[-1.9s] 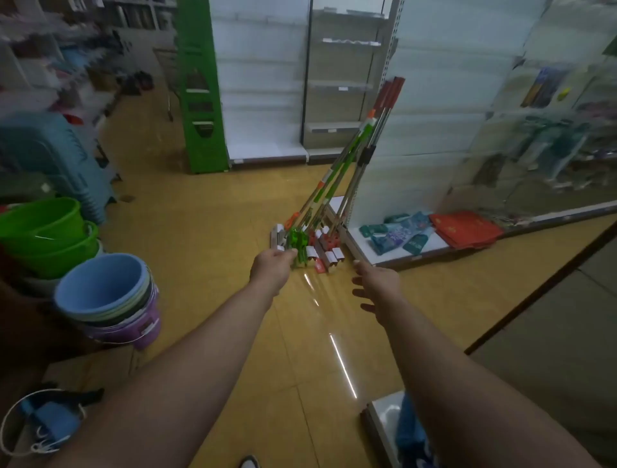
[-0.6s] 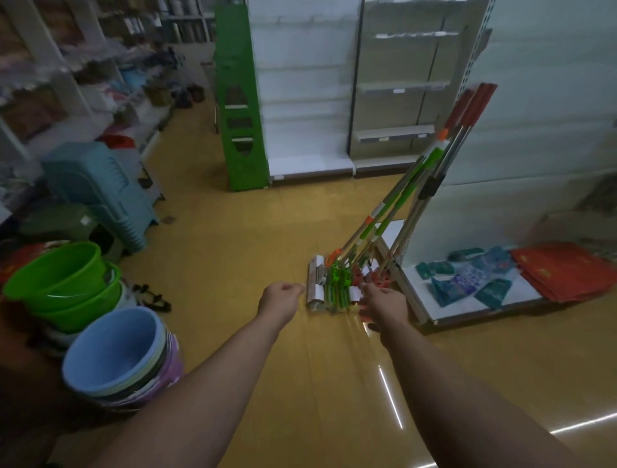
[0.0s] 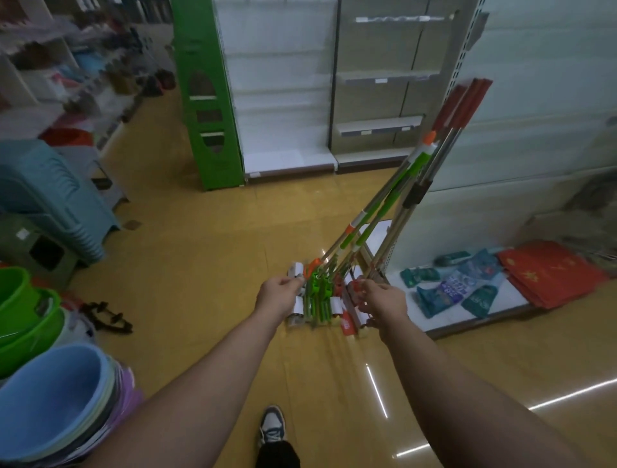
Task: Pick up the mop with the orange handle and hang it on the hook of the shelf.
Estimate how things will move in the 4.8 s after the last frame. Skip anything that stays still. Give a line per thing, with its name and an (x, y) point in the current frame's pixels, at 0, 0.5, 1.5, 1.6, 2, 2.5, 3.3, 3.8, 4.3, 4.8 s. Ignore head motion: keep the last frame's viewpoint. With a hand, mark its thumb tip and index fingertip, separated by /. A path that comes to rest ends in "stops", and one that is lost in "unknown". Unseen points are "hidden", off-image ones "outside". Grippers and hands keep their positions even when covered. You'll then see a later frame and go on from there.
orange-handled mop: (351, 228) (351, 228) (351, 228) (351, 228) (351, 228) (402, 213) (367, 208) (326, 217) (332, 209) (404, 237)
left hand: (301, 273)/(298, 283) (297, 220)/(295, 227) (363, 163)/(361, 166) (370, 162)/(368, 165) (388, 161)/(384, 168) (393, 162)/(390, 167) (365, 166)/(364, 169) (346, 161)/(343, 159) (366, 132)/(365, 134) (452, 141)/(445, 150)
right hand: (363, 282)/(357, 292) (347, 225)/(344, 236) (395, 170)/(391, 175) (400, 168)/(396, 176) (412, 152)/(412, 158) (411, 145)/(414, 155) (372, 131)/(376, 142) (353, 119)/(355, 130) (375, 72)/(379, 84) (459, 74)/(462, 85)

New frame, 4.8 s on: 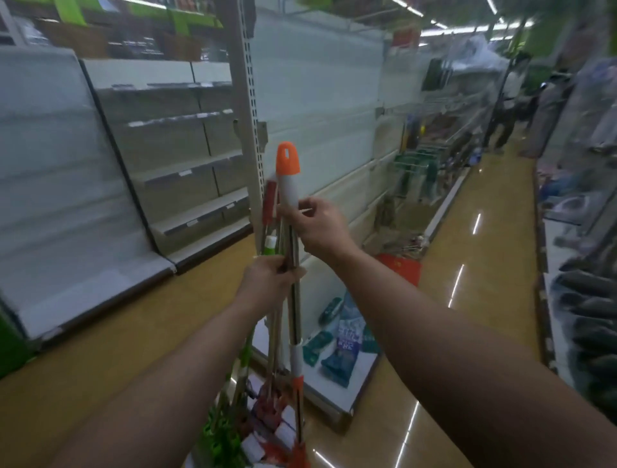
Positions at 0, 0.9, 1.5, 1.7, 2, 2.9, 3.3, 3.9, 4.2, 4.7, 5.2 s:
orange-handled mop: (296, 357) (424, 241) (446, 198) (468, 192) (509, 173) (481, 140) (468, 128) (462, 120) (463, 114) (455, 109) (449, 110)
left hand: (304, 265)/(301, 276) (439, 210)/(436, 220) (463, 173)/(460, 182) (472, 166)/(471, 173) (493, 149)/(485, 159) (459, 132)/(459, 136) (443, 117)/(439, 125) (434, 95)/(433, 105) (446, 81)/(432, 93) (439, 80)/(428, 92) (430, 83)/(422, 95)
right hand: (278, 203)/(286, 211) (435, 165)/(435, 173) (463, 133)/(462, 142) (473, 127)/(474, 132) (492, 115)/(488, 119) (459, 102)/(455, 109) (443, 90)/(441, 99) (439, 68)/(434, 76) (446, 53)/(438, 65) (439, 52)/(431, 64) (430, 56)/(424, 67)

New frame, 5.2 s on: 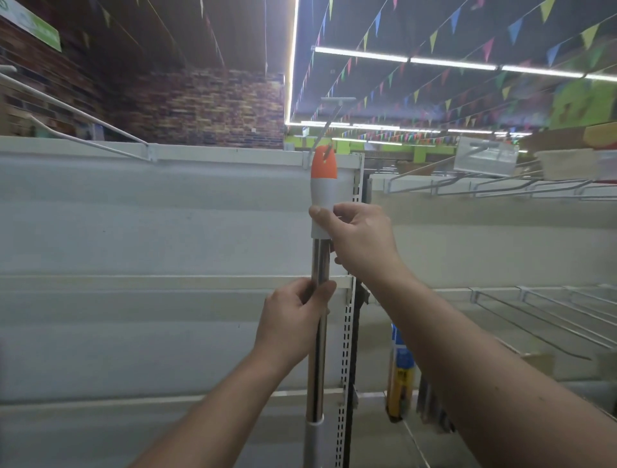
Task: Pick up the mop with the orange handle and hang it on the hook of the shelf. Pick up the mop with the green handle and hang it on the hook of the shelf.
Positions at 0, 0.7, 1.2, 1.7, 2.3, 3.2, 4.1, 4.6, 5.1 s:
orange-handled mop: (315, 410) (308, 377) (303, 356) (301, 350) (299, 355) (302, 341) (305, 377) stops
left hand: (332, 278)/(325, 302) (322, 258)/(313, 286) (314, 252)/(305, 274) (313, 248)/(310, 270) (313, 260)/(311, 269) (300, 334)/(301, 329) outside outside unknown
right hand: (314, 203)/(320, 230) (307, 202)/(312, 225) (303, 201)/(308, 221) (302, 202)/(304, 218) (302, 208)/(304, 225) (305, 320)/(305, 320) outside outside unknown

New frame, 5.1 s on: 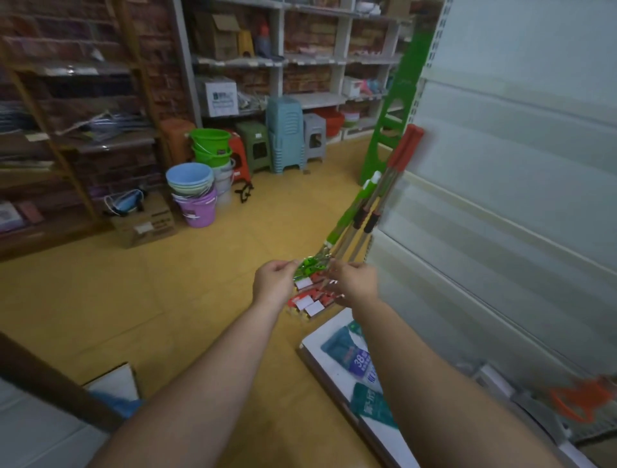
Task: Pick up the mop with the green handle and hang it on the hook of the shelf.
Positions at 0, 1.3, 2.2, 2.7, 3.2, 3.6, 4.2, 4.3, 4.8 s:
left hand: (296, 259)/(297, 268) (227, 165)/(228, 173) (217, 134)/(218, 140) (272, 130)/(272, 135) (329, 145)/(327, 148) (350, 156)/(348, 156) (362, 178)/(365, 181) (362, 180)/(366, 186) (354, 189)/(362, 196)
right hand: (330, 261)/(328, 275) (257, 160)/(258, 163) (243, 138)/(243, 142) (293, 135)/(290, 136) (342, 155)/(337, 155) (352, 172)/(348, 168) (360, 186)/(355, 181) (360, 187)/(354, 182) (360, 187)/(363, 195)

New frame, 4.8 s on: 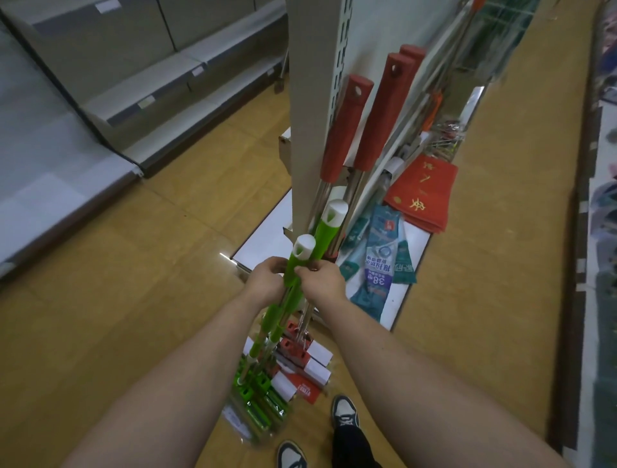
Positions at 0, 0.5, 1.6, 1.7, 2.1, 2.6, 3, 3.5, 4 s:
green-handled mop: (272, 317) (250, 341) (217, 392) (228, 397) (339, 403) outside outside outside outside
left hand: (286, 283)/(289, 267) (258, 316)/(264, 297) (205, 364)/(206, 343) (216, 363)/(218, 340) (396, 381)/(391, 366) outside outside outside outside
right hand: (300, 265)/(302, 263) (249, 287)/(264, 281) (160, 344)/(167, 341) (169, 340)/(175, 332) (394, 347)/(378, 321) outside unknown

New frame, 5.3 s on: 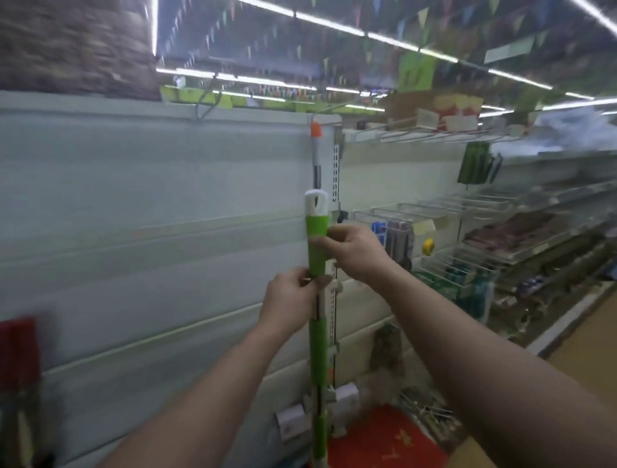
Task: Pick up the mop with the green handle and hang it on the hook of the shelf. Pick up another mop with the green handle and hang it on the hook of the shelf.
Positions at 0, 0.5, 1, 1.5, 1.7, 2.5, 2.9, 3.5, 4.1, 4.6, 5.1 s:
green-handled mop: (318, 357) (274, 311) (245, 279) (238, 269) (236, 267) (225, 258) (218, 252) (218, 249) (217, 248) (217, 262) (217, 262)
left hand: (326, 275)/(323, 286) (280, 224)/(275, 237) (256, 177)/(245, 195) (245, 167)/(239, 186) (240, 171)/(238, 189) (224, 176)/(224, 191) (216, 175)/(217, 190) (216, 176)/(218, 189) (210, 194)/(217, 201) (202, 260)/(202, 266) (164, 385)/(162, 391)
right hand: (310, 236)/(312, 245) (266, 187)/(265, 196) (234, 135)/(232, 150) (222, 127)/(226, 144) (218, 132)/(225, 149) (203, 143)/(211, 159) (197, 146)/(207, 161) (199, 149)/(203, 160) (210, 165)/(212, 173) (237, 229)/(243, 238) (232, 321)/(239, 329)

